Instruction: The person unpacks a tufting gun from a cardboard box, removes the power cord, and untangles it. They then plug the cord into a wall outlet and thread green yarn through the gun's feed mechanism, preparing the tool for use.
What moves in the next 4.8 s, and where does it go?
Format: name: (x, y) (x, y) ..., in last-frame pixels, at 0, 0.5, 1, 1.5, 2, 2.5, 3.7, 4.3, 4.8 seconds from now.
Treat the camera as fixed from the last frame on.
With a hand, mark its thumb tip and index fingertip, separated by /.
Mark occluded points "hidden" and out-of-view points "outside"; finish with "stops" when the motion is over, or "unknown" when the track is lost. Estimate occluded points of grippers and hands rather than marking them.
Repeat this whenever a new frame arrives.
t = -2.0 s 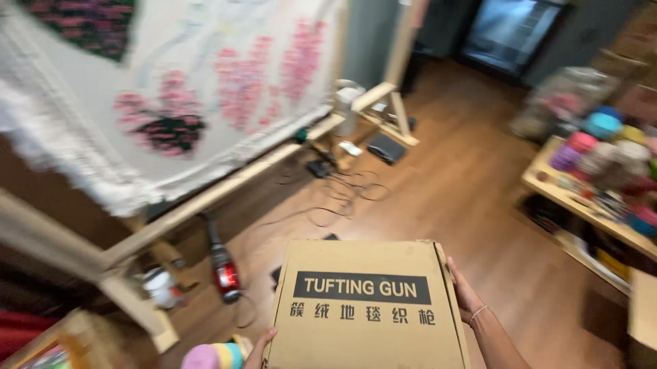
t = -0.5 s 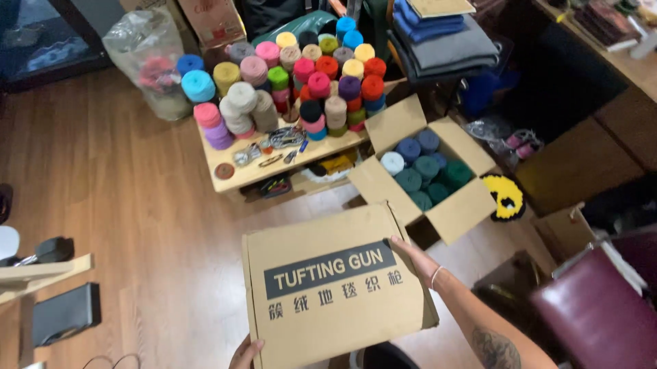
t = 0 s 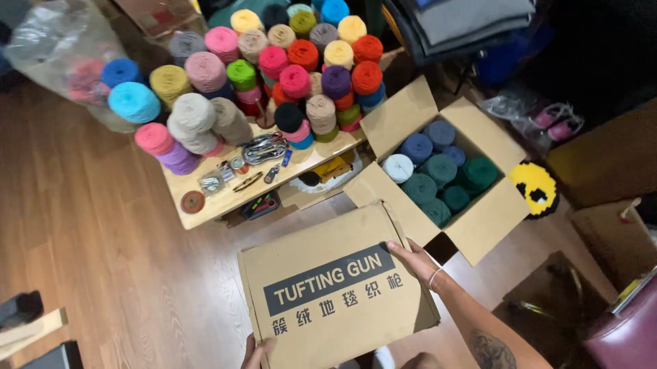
cardboard tufting gun box: (335, 287) (384, 223) (417, 162) (417, 174) (368, 201) (308, 237) (307, 255) (293, 240) (306, 244)
left hand: (270, 343)/(269, 327) (316, 253)/(325, 248) (372, 193)/(376, 197) (372, 202)/(373, 203) (320, 232)/(326, 233) (261, 255)/(266, 259) (284, 296)/(279, 299) (240, 258)/(232, 257) (282, 281)/(273, 288)
right hand: (392, 244)/(393, 241) (427, 176)/(426, 180) (451, 112)/(447, 122) (449, 129)/(445, 135) (401, 156)/(399, 158) (337, 209)/(341, 210) (356, 254)/(363, 255) (306, 169)/(309, 167) (347, 238)/(350, 233)

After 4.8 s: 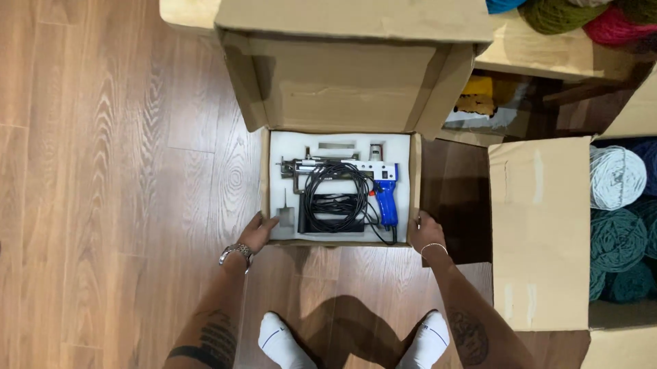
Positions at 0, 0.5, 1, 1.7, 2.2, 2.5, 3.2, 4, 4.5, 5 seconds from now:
cardboard tufting gun box: (342, 184) (367, 194) stops
blue-handled tufting gun: (354, 172) (354, 172) (381, 182) (384, 182) (384, 185) (396, 185) (401, 187) (408, 194) (416, 198) (429, 214)
black coiled power cord: (337, 197) (337, 197) (337, 197) (368, 208) (370, 209) (352, 202) (388, 217) (389, 237) (399, 242) (410, 253)
left hand: (277, 218)/(258, 213) (320, 220)/(293, 205) (339, 222)/(320, 213) (350, 236)/(331, 216) (363, 229)/(333, 212) (398, 211)/(400, 160) (399, 139)/(390, 149) (317, 214)/(322, 175) (308, 203)/(333, 175) (264, 211)/(265, 196)
right hand: (409, 221)/(415, 215) (436, 233)/(443, 228) (401, 242)/(420, 222) (405, 222)/(414, 220) (407, 227)/(410, 223) (404, 225)/(411, 222) (408, 234)/(417, 229) (413, 246)/(419, 239) (426, 248)/(430, 243) (461, 278)/(460, 274)

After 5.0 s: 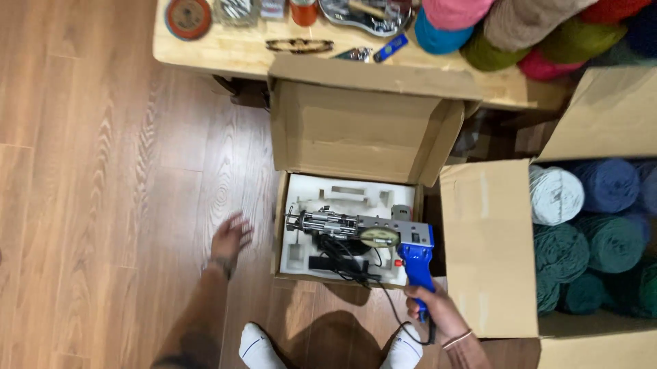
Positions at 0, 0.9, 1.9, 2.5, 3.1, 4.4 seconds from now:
blue-handled tufting gun: (378, 231) outside hidden hidden hidden hidden
black coiled power cord: (354, 264) outside hidden hidden hidden hidden
left hand: (241, 227)/(243, 213) outside/(4, 349) unknown
right hand: (409, 289)/(409, 285) outside unknown

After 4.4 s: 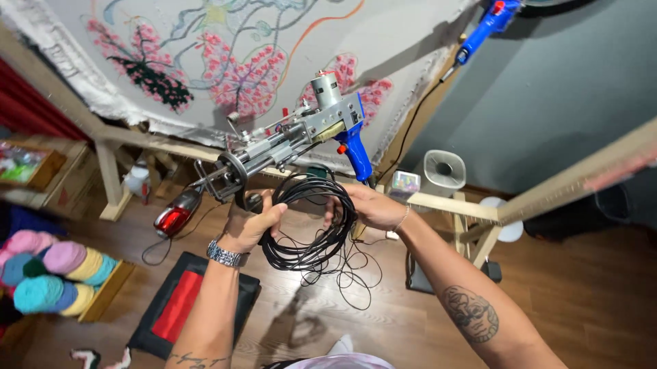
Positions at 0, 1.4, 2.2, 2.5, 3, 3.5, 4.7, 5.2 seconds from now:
blue-handled tufting gun: (308, 131) (240, 98) (220, 114) (219, 114) (257, 136) (285, 146) (235, 107) (233, 103)
black coiled power cord: (309, 222) (245, 189) (245, 204) (246, 217) (249, 221) (258, 229) (245, 202) (254, 194)
left hand: (284, 207)/(268, 215) (216, 172)/(197, 185) (214, 187)/(197, 201) (218, 193)/(198, 208) (227, 212)/(211, 220) (235, 220)/(213, 223) (230, 190)/(213, 195) (238, 188)/(234, 157)
right hand: (338, 201)/(330, 208) (280, 176)/(275, 170) (276, 205)/(278, 195) (270, 216)/(272, 216) (294, 187)/(276, 193) (295, 208)/(286, 214) (275, 189)/(275, 164) (264, 152)/(265, 150)

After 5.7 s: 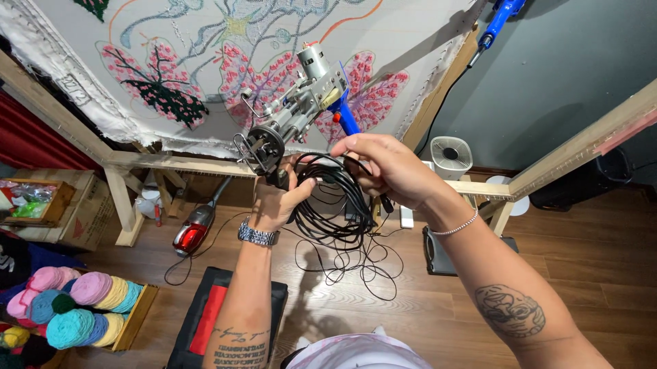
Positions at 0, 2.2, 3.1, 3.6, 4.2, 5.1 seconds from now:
blue-handled tufting gun: (305, 103) (327, 143) (298, 107) (297, 99) (317, 92) (314, 106)
black coiled power cord: (332, 199) (380, 199) (345, 173) (337, 173) (348, 181) (350, 206)
left hand: (312, 182)/(308, 162) (342, 204)/(326, 206) (323, 162)/(305, 174) (315, 161)/(292, 172) (322, 165)/(301, 173) (317, 180)/(299, 186)
right hand: (349, 143)/(338, 156) outside (356, 172)/(344, 169) (368, 215)/(383, 211) (346, 207)/(335, 202) (347, 184)/(338, 174)

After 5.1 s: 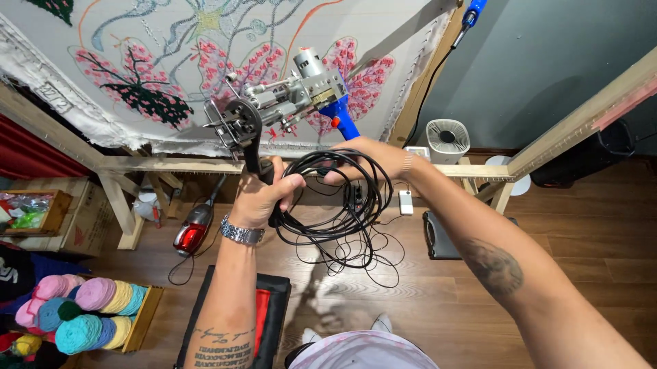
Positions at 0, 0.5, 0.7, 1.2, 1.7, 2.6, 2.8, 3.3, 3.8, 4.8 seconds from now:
blue-handled tufting gun: (287, 100) (284, 122) (272, 128) (162, 133) (142, 131) (217, 129) (224, 131) (252, 137) (222, 150) (180, 143)
black coiled power cord: (334, 203) (328, 218) (317, 214) (236, 186) (225, 187) (276, 204) (286, 206) (297, 207) (276, 208) (242, 200)
left hand: (296, 179)/(278, 185) (274, 191)/(277, 196) (287, 187)/(267, 199) (192, 177)/(180, 193) (185, 175)/(173, 191) (248, 184)/(229, 202) (255, 188)/(233, 203) (270, 191)/(254, 207) (244, 193)/(230, 209) (210, 189)/(193, 210)
right hand: (329, 181)/(321, 170) (313, 157)/(308, 150) (360, 132)/(351, 135) (525, 155)/(539, 178) (393, 240)/(378, 225) (293, 183)/(309, 189) (324, 191)/(336, 190) (376, 118)/(390, 108) (411, 109)/(428, 98) (472, 119)/(492, 126)

